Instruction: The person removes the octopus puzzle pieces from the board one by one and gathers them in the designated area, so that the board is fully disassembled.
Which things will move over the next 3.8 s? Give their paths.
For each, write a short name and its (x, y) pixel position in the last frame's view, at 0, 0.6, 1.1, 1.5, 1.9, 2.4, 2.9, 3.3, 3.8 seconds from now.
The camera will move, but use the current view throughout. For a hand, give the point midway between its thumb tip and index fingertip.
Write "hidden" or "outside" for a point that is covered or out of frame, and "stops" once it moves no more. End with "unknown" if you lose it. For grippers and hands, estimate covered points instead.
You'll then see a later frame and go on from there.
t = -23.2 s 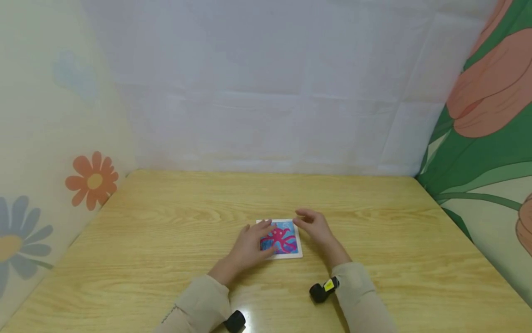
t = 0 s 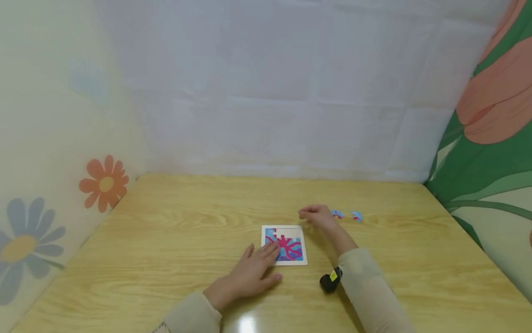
right hand: (281, 210) (267, 221) (261, 225) stops

